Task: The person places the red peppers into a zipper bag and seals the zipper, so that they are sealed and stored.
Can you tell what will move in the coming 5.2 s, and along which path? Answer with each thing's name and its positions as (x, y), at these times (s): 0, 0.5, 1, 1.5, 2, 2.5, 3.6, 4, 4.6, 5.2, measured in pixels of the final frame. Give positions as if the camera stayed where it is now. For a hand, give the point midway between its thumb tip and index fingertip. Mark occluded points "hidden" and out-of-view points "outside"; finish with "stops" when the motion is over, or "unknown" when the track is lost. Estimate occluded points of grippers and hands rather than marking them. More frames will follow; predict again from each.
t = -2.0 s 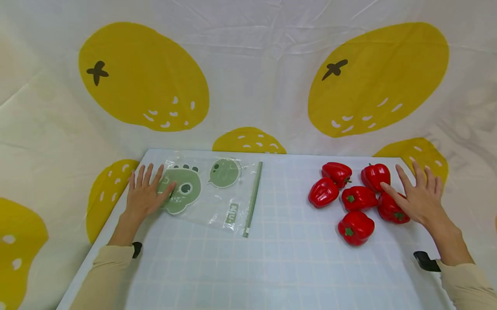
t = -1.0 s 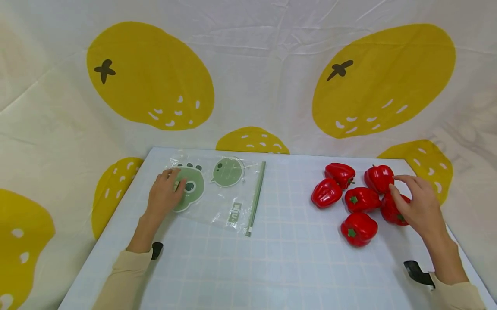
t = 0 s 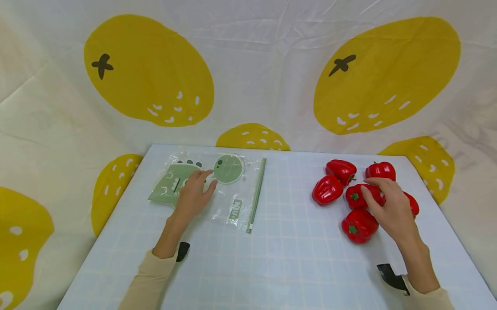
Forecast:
left hand: (213, 178) (229, 179) (243, 183) (251, 187) (256, 195) (256, 196) (250, 196) (249, 194) (245, 191) (238, 188)
right hand: (365, 188) (342, 190) (313, 193) (288, 194) (272, 193) (265, 194) (255, 198) stops

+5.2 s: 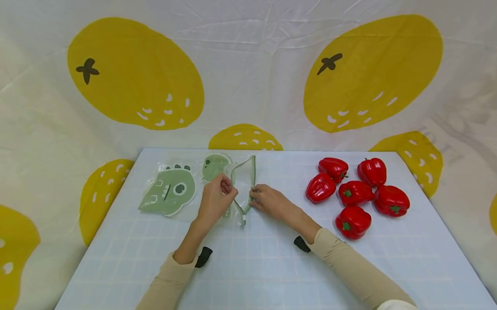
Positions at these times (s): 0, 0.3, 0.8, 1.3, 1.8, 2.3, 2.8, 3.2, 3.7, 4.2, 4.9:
left hand: (231, 189) (222, 186) (215, 187) (220, 189) (228, 189) stops
right hand: (250, 201) (249, 201) (249, 201) (249, 199) (253, 195) (266, 189) (288, 183) (308, 181) (318, 186) (321, 186) (326, 190)

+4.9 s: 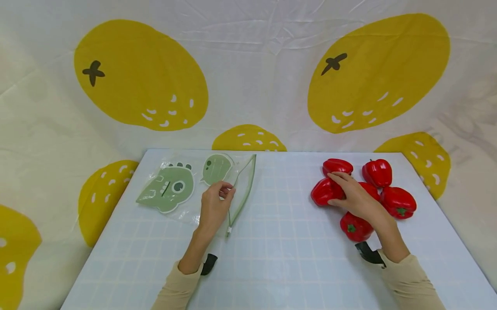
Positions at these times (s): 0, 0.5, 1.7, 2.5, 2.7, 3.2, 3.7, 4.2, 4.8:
red bell pepper: (325, 192) (327, 192) (303, 184) (281, 177) (274, 177) (259, 180) (253, 183) (244, 184) (238, 188)
right hand: (330, 191) (332, 194) (309, 184) (289, 176) (281, 176) (266, 178) (254, 183) (244, 184) (242, 188)

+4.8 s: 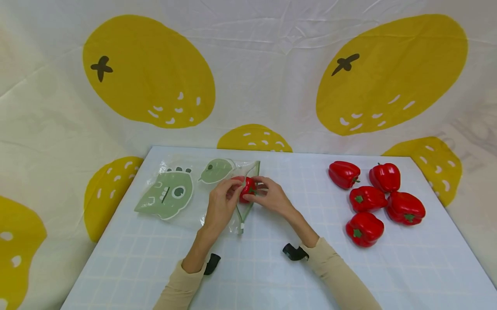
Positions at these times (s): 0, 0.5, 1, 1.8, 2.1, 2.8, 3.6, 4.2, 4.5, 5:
clear zipper bag with green dinosaur print: (202, 190) (208, 185) stops
red bell pepper: (243, 188) (239, 185) (231, 180) (229, 176) stops
right hand: (247, 189) (247, 187) (244, 183) (244, 181) (245, 181) (252, 182) (273, 183) (294, 185) (307, 188) (328, 192)

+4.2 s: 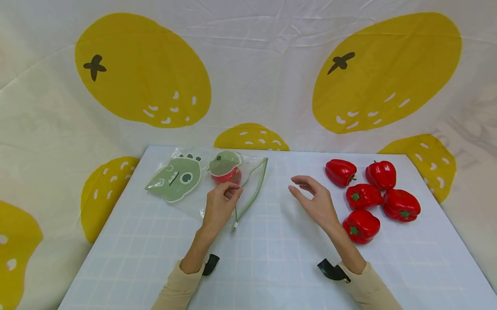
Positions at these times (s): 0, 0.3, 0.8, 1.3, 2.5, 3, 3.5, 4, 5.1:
red bell pepper: (361, 226) (361, 226) (361, 226) (361, 226) (363, 226) (359, 227) (353, 226) (347, 219) (320, 204)
right hand: (291, 184) (304, 187) (324, 191) (343, 201) (359, 224) (356, 228) (355, 224) (353, 218) (328, 204)

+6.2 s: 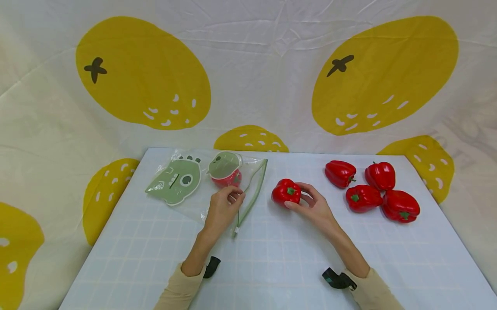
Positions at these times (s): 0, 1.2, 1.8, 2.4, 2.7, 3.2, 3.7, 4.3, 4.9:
red bell pepper: (227, 176) (227, 176) (227, 176) (219, 176) (216, 175) (211, 174) (208, 174) (204, 173) (201, 174)
red bell pepper: (287, 194) (260, 184) (255, 184) (247, 183) (241, 183) (234, 182) (227, 180) (222, 178) (218, 178)
right hand: (292, 194) (266, 184) (264, 185) (256, 185) (250, 185) (245, 187) (242, 187) (239, 184) (234, 183)

